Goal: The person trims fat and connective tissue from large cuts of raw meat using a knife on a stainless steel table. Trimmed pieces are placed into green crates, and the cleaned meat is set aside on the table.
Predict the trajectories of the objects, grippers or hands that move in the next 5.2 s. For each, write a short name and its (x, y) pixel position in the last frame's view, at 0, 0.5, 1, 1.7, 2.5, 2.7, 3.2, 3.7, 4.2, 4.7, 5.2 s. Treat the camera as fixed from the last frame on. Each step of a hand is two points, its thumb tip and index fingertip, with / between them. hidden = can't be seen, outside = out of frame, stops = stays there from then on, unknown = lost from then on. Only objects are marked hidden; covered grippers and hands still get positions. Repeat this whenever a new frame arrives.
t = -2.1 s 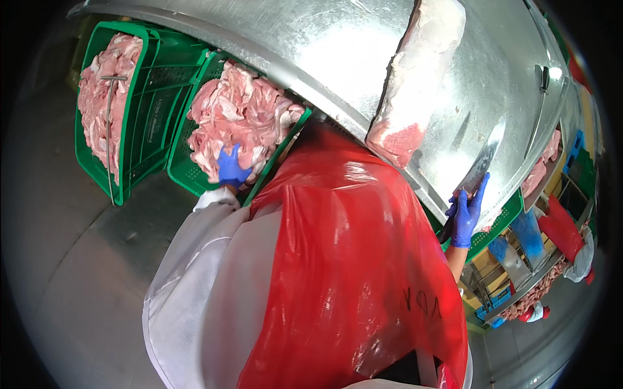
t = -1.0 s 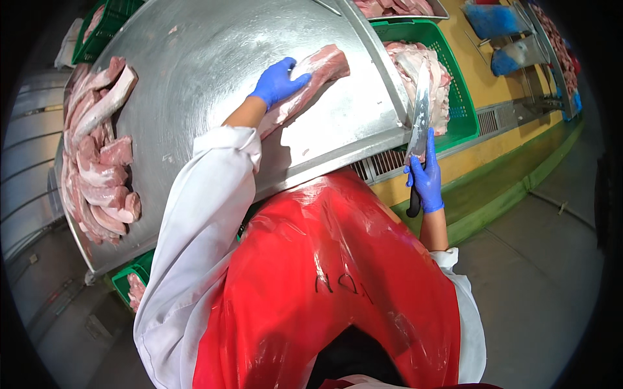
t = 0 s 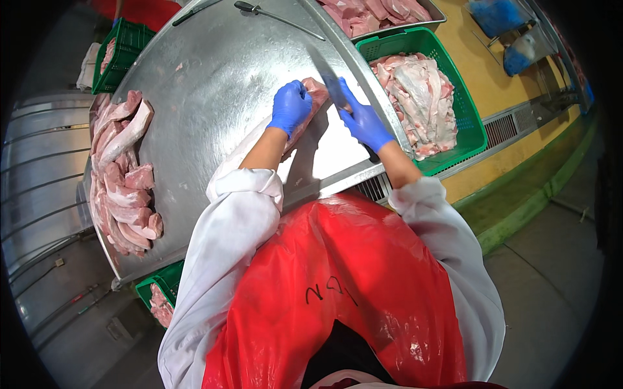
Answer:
large black-handled knife: (343, 103) (358, 97) (337, 97) (298, 74) (347, 167) (372, 107) (300, 73) (290, 92) (311, 130) (276, 130) (261, 159)
long pork loin: (277, 131) (284, 132) (264, 112) (265, 139) (268, 129) (259, 132) (271, 122) (266, 127) (263, 130) (255, 135) (248, 144)
long thin meat strip: hidden hidden hidden hidden hidden hidden hidden (264, 79) (249, 90) (237, 94) (210, 115)
left hand: (305, 93)/(303, 94) (292, 114)/(284, 105) (262, 113)/(256, 99) (262, 162)/(250, 147) (257, 152)/(245, 142) (286, 101)/(269, 97) (277, 79)/(273, 81) (260, 73)/(262, 75) (237, 71)/(240, 68) (215, 72)/(218, 65) (174, 82)/(177, 74)
right hand: (342, 114)/(344, 81) (363, 120)/(360, 87) (338, 113)/(343, 78) (299, 82)/(292, 58) (361, 181)/(351, 140) (372, 129)/(377, 89) (302, 86)/(302, 55) (306, 103)/(285, 82) (316, 132)/(294, 110) (288, 141)/(270, 117) (273, 168)/(259, 145)

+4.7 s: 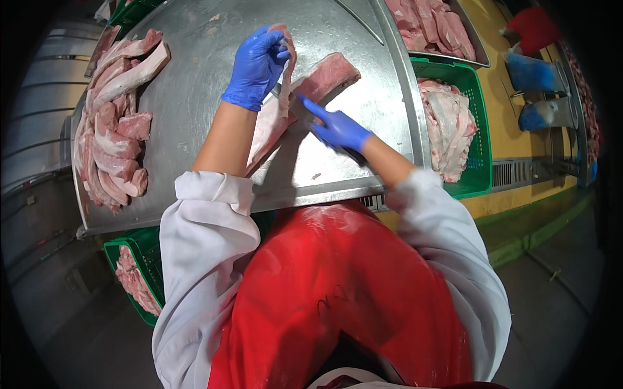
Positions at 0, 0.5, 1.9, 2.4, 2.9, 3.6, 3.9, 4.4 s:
large black-handled knife: (310, 117) (282, 142) (234, 195) (201, 155) (217, 157) (227, 150) (223, 157) (223, 141)
long pork loin: (282, 115) (268, 128) hidden hidden (268, 117) (268, 117) (268, 117) (249, 132)
long thin meat strip: (289, 66) (257, 79) hidden hidden (114, 294) hidden hidden hidden
left hand: (274, 35)/(280, 29) (230, 27)/(237, 20) unknown
right hand: (319, 132)/(307, 101) (293, 155)/(284, 126) (237, 193)/(227, 163) (205, 169)/(199, 142) (223, 163)/(206, 142) (241, 148)/(217, 143) (238, 159)/(214, 152) (232, 147)/(216, 125)

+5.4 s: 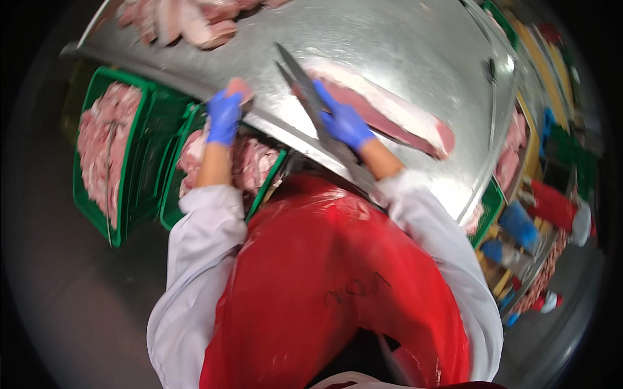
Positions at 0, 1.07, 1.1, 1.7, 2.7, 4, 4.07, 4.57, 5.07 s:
large black-handled knife: (313, 97) (443, 180) (441, 173) (424, 142) (449, 130) (409, 155) (410, 160) (401, 124) (376, 156)
wide white fat strip: hidden hidden hidden hidden hidden (425, 94) (426, 95) (437, 99) (428, 93)
left hand: (230, 100)/(231, 100) (361, 115)/(361, 92) (362, 117)/(362, 93) (371, 118)/(368, 97) (432, 116)/(425, 108) (442, 88)/(432, 88) (443, 86)/(433, 87) (454, 91)/(450, 91) (456, 62)/(458, 66)
right hand: (323, 117)/(320, 84) (441, 198)/(451, 179) (438, 189)/(449, 169) (419, 152)/(436, 136) (440, 135)/(460, 131) (408, 155)/(420, 129) (406, 171)/(417, 145) (401, 129)/(409, 106) (374, 170)/(386, 140)

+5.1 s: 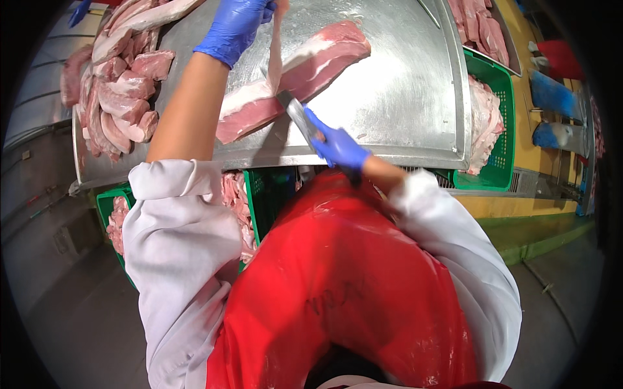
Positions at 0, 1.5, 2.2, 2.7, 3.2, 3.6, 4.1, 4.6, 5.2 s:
large black-handled knife: (306, 126) (220, 180) (335, 81) (357, 56) (349, 78) (394, 91) (326, 42) (336, 80) (317, 69)
long pork loin: (290, 86) (288, 80) (288, 80) (295, 83) (305, 87) (314, 86) (311, 88) (306, 87) (304, 89)
wide white fat strip: (276, 41) hidden (579, 157) hidden hidden hidden hidden hidden hidden
right hand: (314, 140)/(307, 105) (232, 184)/(212, 161) (336, 98)/(338, 63) (361, 68)/(360, 40) (348, 90)/(355, 63) (390, 115)/(399, 78) (331, 52)/(328, 26) (338, 83)/(333, 55) (323, 75)/(314, 48)

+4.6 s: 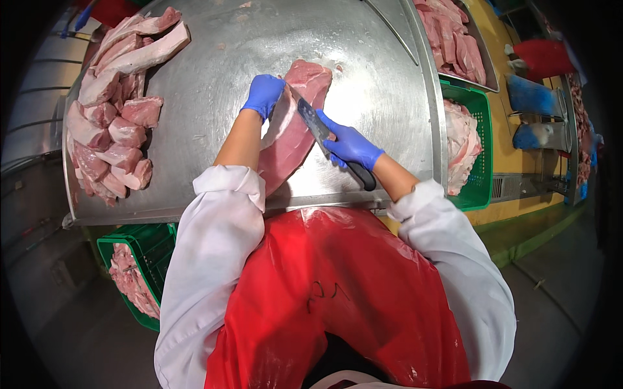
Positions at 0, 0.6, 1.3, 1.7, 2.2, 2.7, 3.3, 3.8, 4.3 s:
large black-handled knife: (320, 131) (302, 122) (283, 141) (279, 171) (279, 193) (289, 114) (312, 92) (340, 102) (308, 113)
long pork loin: (291, 131) (289, 137) (275, 137) (266, 146) (258, 149) (258, 149) (258, 149) (300, 137) (299, 136)
pink and white fat strip: (286, 90) (280, 91) (252, 101) (214, 119) (144, 176) (183, 268) hidden hidden hidden
left hand: (281, 83)/(276, 88) (274, 73)/(275, 82) (247, 77)/(249, 84) (198, 97)/(197, 96) (105, 179)/(105, 177) (146, 294)/(144, 290) (244, 179)/(238, 175) (291, 83)/(280, 92) (287, 95)/(286, 97)
right hand: (322, 135)/(316, 105) (308, 129)/(298, 100) (291, 149)/(279, 120) (284, 174)/(270, 147) (282, 197)/(260, 174) (297, 127)/(282, 103) (314, 103)/(312, 78) (338, 117)/(349, 79) (312, 119)/(304, 93)

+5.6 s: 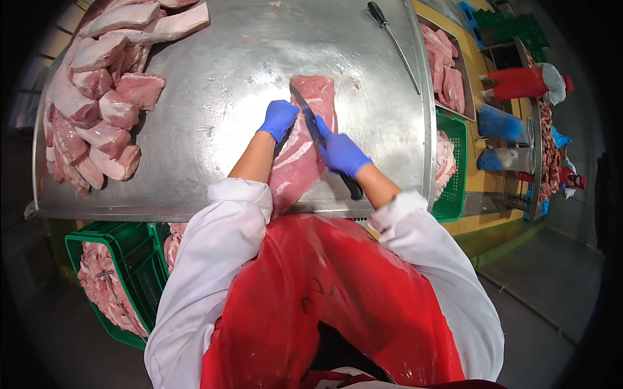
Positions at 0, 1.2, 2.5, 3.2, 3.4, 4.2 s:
large black-handled knife: (319, 136) (351, 172) (277, 178) (311, 150) (352, 208) (315, 194)
long pork loin: (303, 146) (300, 155) (298, 156) (298, 156) (298, 156) (289, 158)
short pink meat strip: hidden (259, 134) (118, 199) hidden hidden hidden
left hand: (297, 110)/(295, 114) (252, 126)/(248, 126) (126, 235)/(124, 241) (194, 231)/(179, 220) (226, 179)/(207, 167) (264, 129)/(262, 132)
right hand: (323, 144)/(319, 113) (361, 188)/(351, 152) (291, 187)/(270, 159) (321, 161)/(311, 135) (365, 213)/(349, 188) (320, 197)/(308, 168)

